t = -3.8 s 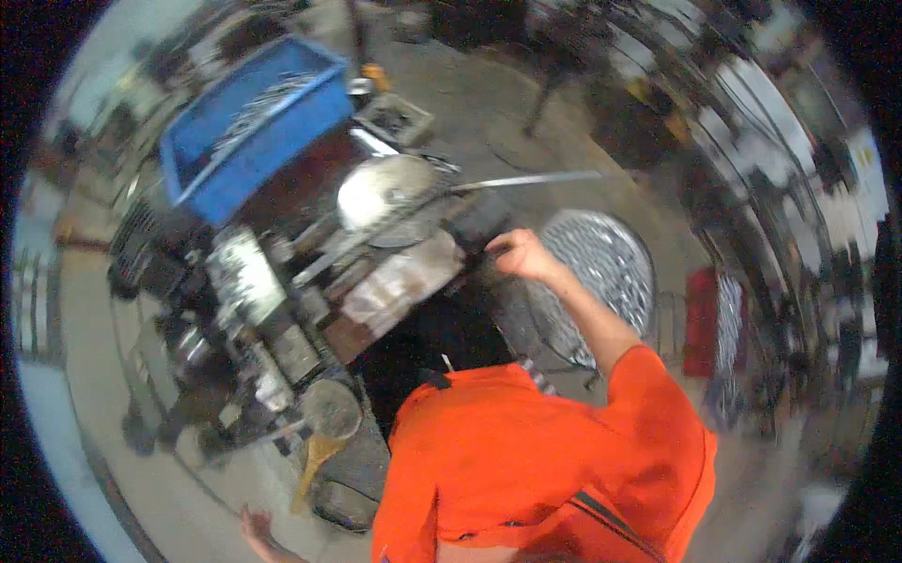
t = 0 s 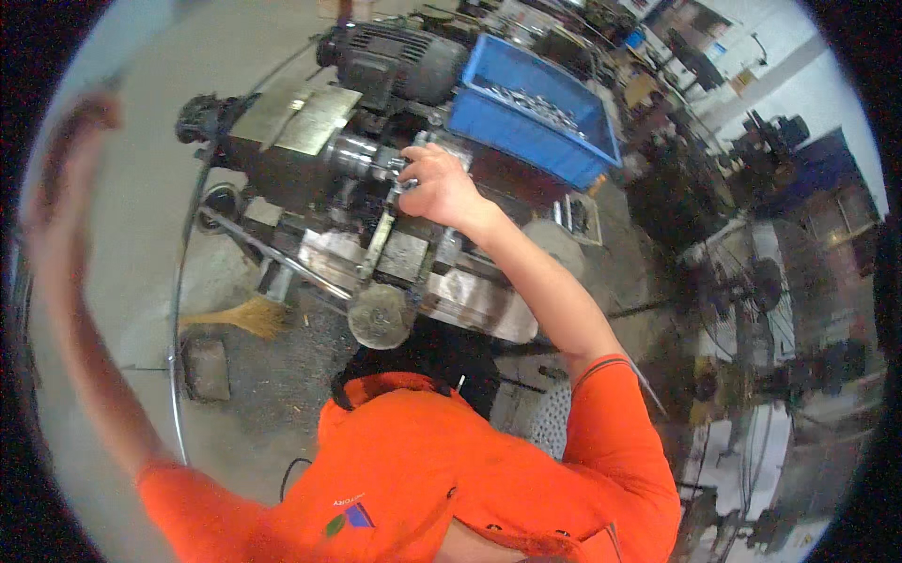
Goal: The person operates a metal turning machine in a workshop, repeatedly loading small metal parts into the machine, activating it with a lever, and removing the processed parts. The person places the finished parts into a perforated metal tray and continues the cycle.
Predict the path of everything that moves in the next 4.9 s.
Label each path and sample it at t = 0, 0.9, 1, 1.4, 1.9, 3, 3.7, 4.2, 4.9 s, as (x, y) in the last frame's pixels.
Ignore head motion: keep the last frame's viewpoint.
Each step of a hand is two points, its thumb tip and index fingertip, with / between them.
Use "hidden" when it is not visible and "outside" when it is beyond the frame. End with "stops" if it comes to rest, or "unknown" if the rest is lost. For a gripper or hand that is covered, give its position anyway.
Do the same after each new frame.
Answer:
long curved chuck lever: (180, 281) (142, 241) (141, 243) (147, 248) stops
steel feed lever with large disc and perforated link: (641, 383) (641, 383) (641, 383) (641, 383) (632, 351) (555, 359) (615, 342) stops
steel cross-slide lever with small disc: (289, 263) (289, 263) (289, 263) (289, 263) (289, 263) (268, 261) stops
small metal part: (400, 169) (390, 164) (387, 165) (378, 168) stops
right hand: (415, 199)/(410, 184) (376, 173)/(388, 171) (377, 172)/(388, 169) (424, 217)/(425, 200) (595, 327)/(602, 311) (536, 415)/(537, 416) (612, 353)/(632, 340) (544, 381)/(550, 369) (512, 260)/(512, 241)

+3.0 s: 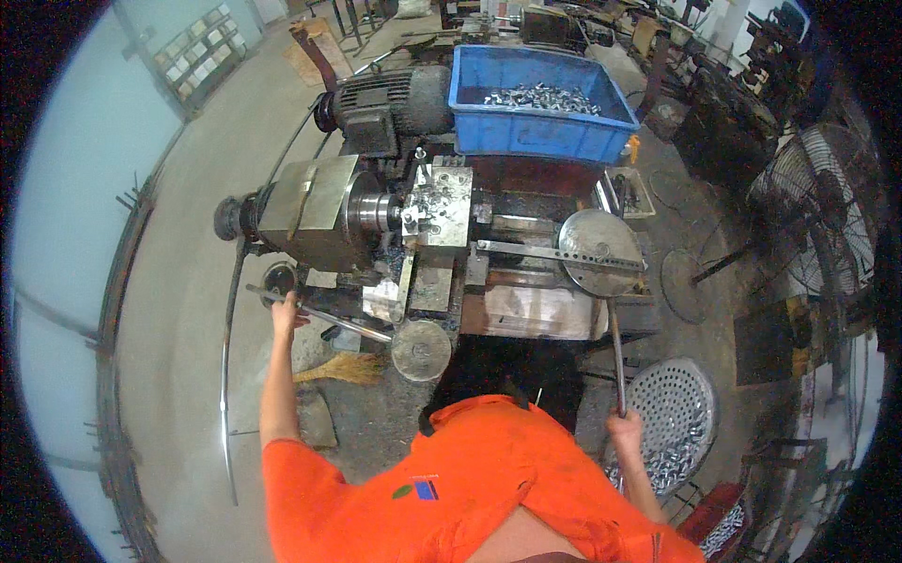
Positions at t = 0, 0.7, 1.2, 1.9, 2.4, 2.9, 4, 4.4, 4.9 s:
long curved chuck lever: (230, 324) (230, 324) (230, 324) (230, 324) (235, 340) (231, 335) (247, 305) stops
steel feed lever with large disc and perforated link: (617, 359) (691, 323) (686, 329) stops
left hand: (292, 289)/(300, 302) (291, 289)/(302, 293) (344, 333)/(332, 338) (337, 353)/(328, 348) (234, 374)/(223, 378) (231, 376)/(226, 381) (265, 355)/(265, 355) (252, 339)/(253, 332) (247, 324)/(249, 324)
right hand: (613, 419)/(615, 420) (694, 334)/(713, 315) (621, 380)/(626, 366) (543, 266)/(539, 246) (400, 230)/(400, 225) (394, 228)/(394, 221) (538, 152)/(536, 124) (710, 320)/(711, 309) (696, 431)/(694, 434)

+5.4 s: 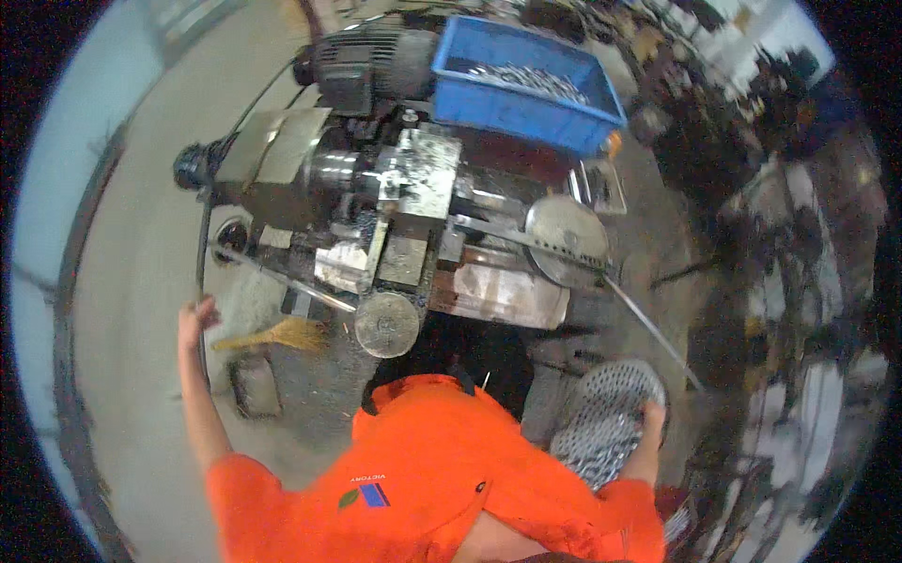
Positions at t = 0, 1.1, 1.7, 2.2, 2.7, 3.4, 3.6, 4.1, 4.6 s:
long curved chuck lever: (200, 274) (198, 301) (194, 293) (165, 279) (179, 282) stops
steel feed lever with large disc and perforated link: (648, 325) (648, 325) (648, 325) (648, 325) (648, 325) (624, 335) (596, 350) (586, 350) (642, 325)
left hand: (209, 299)/(210, 299) (222, 367)/(211, 364) (198, 358)/(195, 361) (157, 331)/(156, 329) (288, 314)/(281, 305) (245, 253)/(250, 263) (256, 248)/(260, 264) (257, 250)/(261, 264) (259, 246)/(267, 255)
right hand: (646, 400)/(643, 403) (394, 188)/(395, 177) (374, 176)/(381, 172) (384, 185)/(381, 173) (604, 288)/(602, 275) (630, 376)/(643, 376) (592, 403)/(592, 399) (572, 408)/(576, 400) (651, 349)/(663, 349)

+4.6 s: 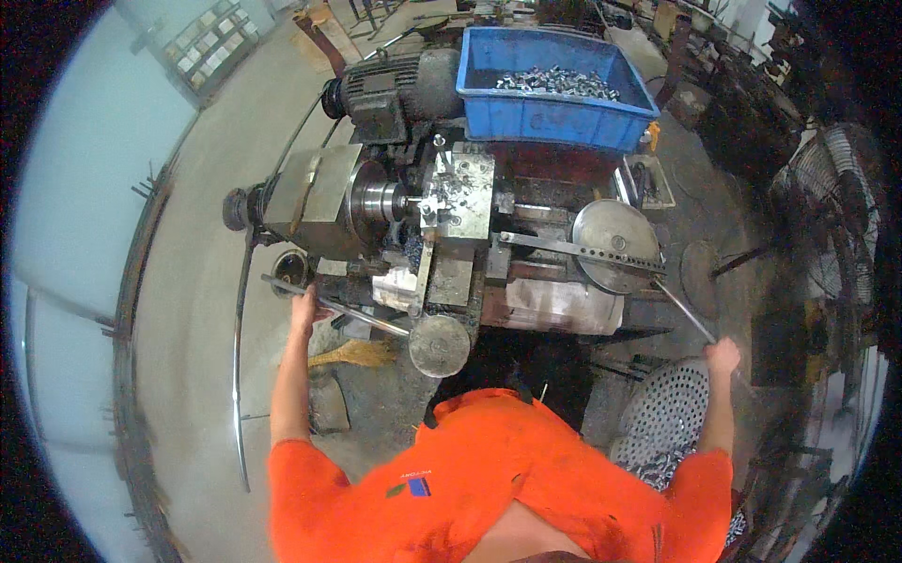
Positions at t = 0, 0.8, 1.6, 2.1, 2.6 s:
long curved chuck lever: (240, 312) (240, 312) (240, 312) (260, 305) (261, 295)
left hand: (312, 280)/(321, 287) (366, 331)/(355, 332) (218, 349)/(214, 344) (274, 366)/(265, 370) (272, 347)/(271, 346)
right hand: (707, 347)/(720, 346) (642, 361)/(647, 346) (411, 217)/(412, 208) (416, 221)/(417, 207) (416, 206)/(416, 194)

